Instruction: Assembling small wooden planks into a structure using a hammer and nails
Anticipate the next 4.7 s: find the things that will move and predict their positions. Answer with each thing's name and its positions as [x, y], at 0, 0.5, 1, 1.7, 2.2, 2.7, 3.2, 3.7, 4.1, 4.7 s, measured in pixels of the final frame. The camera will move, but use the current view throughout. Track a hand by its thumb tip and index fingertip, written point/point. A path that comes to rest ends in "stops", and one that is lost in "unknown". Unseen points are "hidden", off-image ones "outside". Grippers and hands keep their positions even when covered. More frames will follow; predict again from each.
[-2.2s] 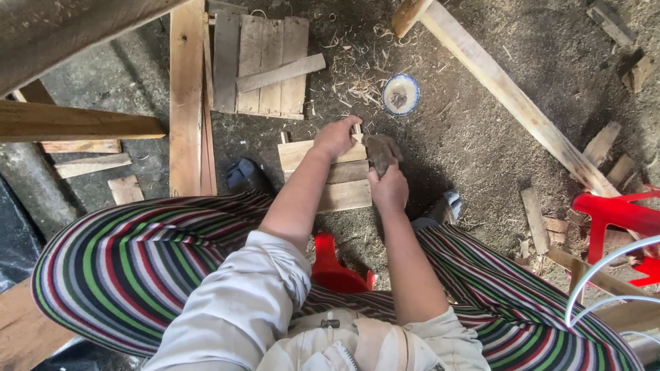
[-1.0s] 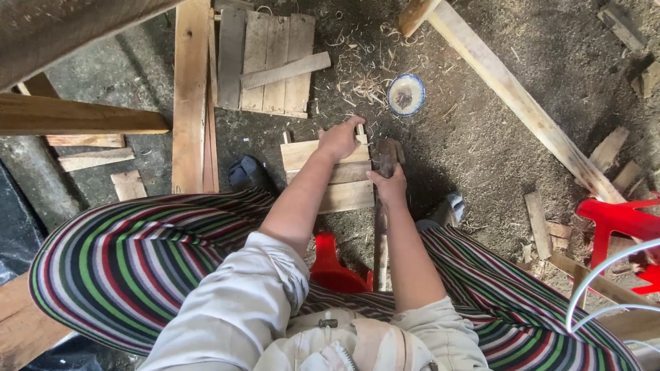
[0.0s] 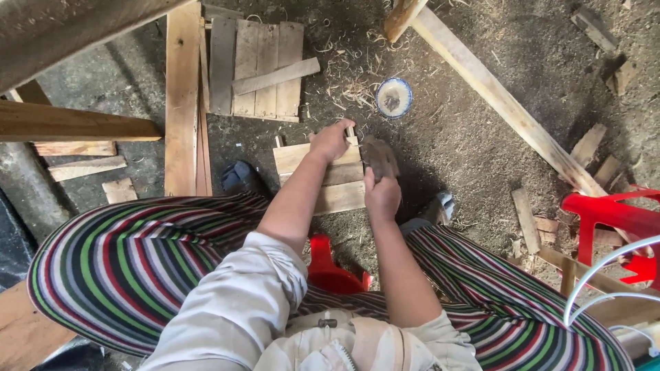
right hand: [366, 168]/[373, 179] [358, 166]/[372, 172] [363, 169]/[375, 169] [360, 172]/[373, 176] [370, 162]/[384, 162] [364, 166]/[380, 168] [362, 164]/[376, 164] [372, 164]/[373, 171] [366, 166]/[375, 168] [361, 165]/[380, 162]

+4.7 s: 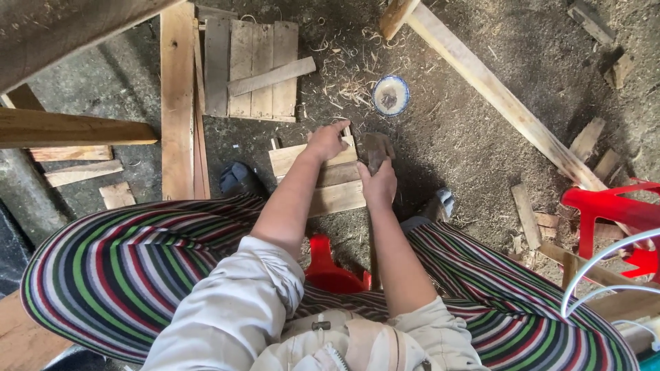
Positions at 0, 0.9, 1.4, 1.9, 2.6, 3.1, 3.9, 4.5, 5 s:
claw hammer with wooden handle: [375, 156] [367, 153] [366, 152] [372, 163] [361, 171] [377, 181] [361, 175] [358, 145] [358, 152]
left hand: [347, 146]/[350, 124] [348, 152]/[351, 130] [346, 151]/[350, 129] [344, 147]/[350, 127] [339, 150]/[349, 137] [322, 143]/[341, 131] [332, 131]/[341, 115] [333, 136]/[336, 116] [333, 136]/[336, 117]
right hand: [360, 164]/[379, 162] [352, 161]/[367, 160] [352, 161]/[366, 161] [361, 168]/[372, 175] [355, 176]/[371, 159] [365, 187]/[385, 182] [350, 178]/[365, 174] [346, 153]/[361, 149] [338, 149]/[357, 150]

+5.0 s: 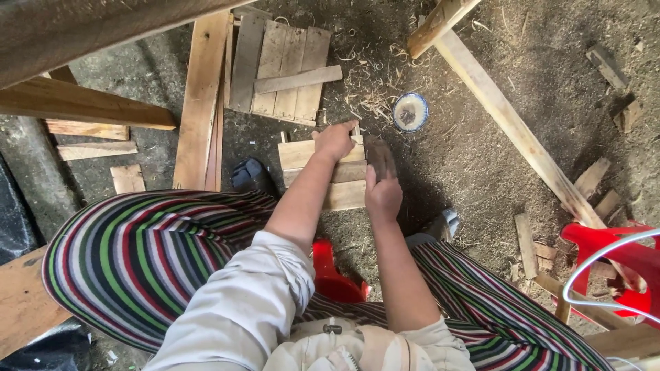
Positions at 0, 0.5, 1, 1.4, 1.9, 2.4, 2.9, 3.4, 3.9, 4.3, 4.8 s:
claw hammer with wooden handle: [379, 162] [375, 159] [393, 152] [388, 151] [390, 157] [395, 151] [391, 154] [395, 153] [396, 154] [387, 158] [374, 156]
right hand: [361, 156]/[378, 160] [360, 165]/[374, 172] [388, 152]/[400, 155] [380, 151]/[379, 161] [383, 156]/[391, 163] [383, 152]/[384, 161] [378, 156]/[386, 161] [382, 155]/[387, 158] [390, 153]/[395, 160] [378, 157]/[384, 165] [363, 160]/[374, 170]

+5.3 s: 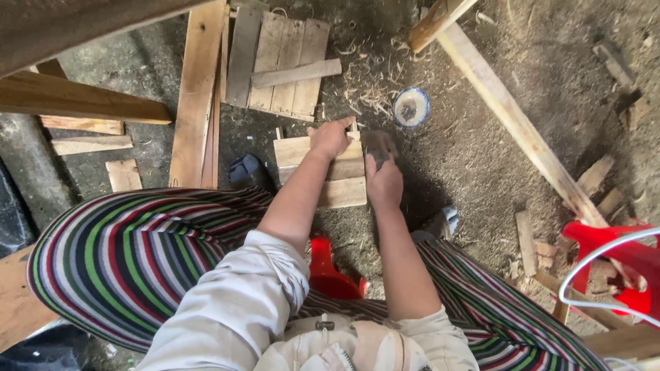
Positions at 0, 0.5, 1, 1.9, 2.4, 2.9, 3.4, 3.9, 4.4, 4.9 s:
claw hammer with wooden handle: [379, 151] [381, 152] [381, 150] [372, 152] [371, 149] [373, 151] [382, 150] [370, 128] [379, 143] [369, 139]
right hand: [366, 157]/[378, 163] [365, 156]/[378, 161] [365, 155]/[375, 165] [360, 159]/[378, 160] [358, 158]/[376, 163] [360, 157]/[376, 164] [364, 156]/[380, 163] [361, 137]/[377, 137] [371, 149]/[386, 149] [358, 148]/[373, 151]

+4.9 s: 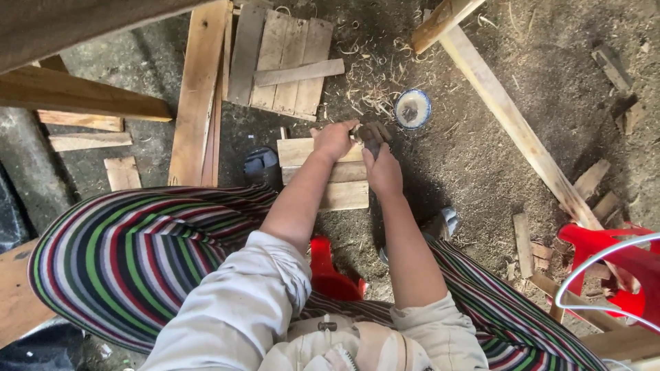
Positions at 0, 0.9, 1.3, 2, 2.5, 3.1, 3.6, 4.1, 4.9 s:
claw hammer with wooden handle: [372, 140] [379, 132] [385, 126] [375, 141] [378, 135] [384, 134] [377, 143] [401, 155] [385, 198]
left hand: [352, 144]/[359, 125] [352, 142]/[360, 125] [351, 142]/[361, 125] [350, 143]/[359, 126] [351, 141]/[358, 124] [347, 140]/[359, 125] [347, 138]/[357, 123] [346, 138]/[357, 124] [510, 321]/[496, 323]
right hand: [362, 148]/[376, 152] [366, 141]/[384, 142] [368, 142]/[386, 143] [364, 152]/[382, 150] [369, 146]/[389, 146] [368, 144]/[385, 152] [360, 154]/[372, 173] [390, 160]/[412, 163] [626, 131]/[606, 141]

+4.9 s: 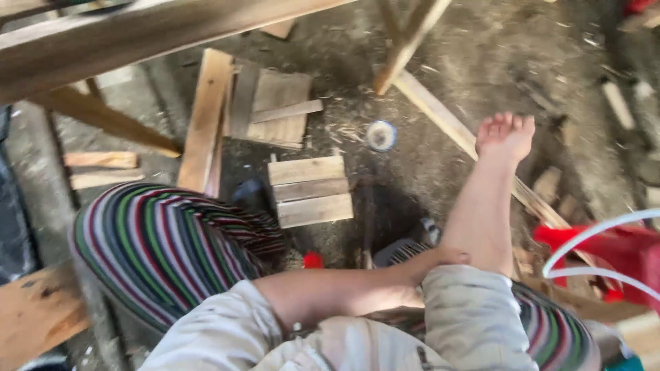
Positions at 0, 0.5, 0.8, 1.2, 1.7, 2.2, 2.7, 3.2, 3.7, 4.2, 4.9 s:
left hand: [468, 259]/[459, 265] [498, 321]/[511, 325] [419, 312]/[406, 300] [250, 206]/[254, 172] [256, 209]/[267, 164] [252, 212]/[263, 167] [255, 213]/[267, 169] [262, 207]/[274, 164] [258, 205]/[268, 164] [248, 202]/[257, 163] [253, 202]/[259, 162]
right hand: [528, 116]/[516, 124] [436, 110]/[439, 110] [411, 163]/[407, 153] [390, 142]/[390, 137] [388, 127]/[387, 131] [381, 131]/[381, 125] [388, 131]/[390, 130] [390, 121]/[395, 118] [405, 124]/[405, 122] [398, 131]/[400, 120] [400, 121]/[408, 112]

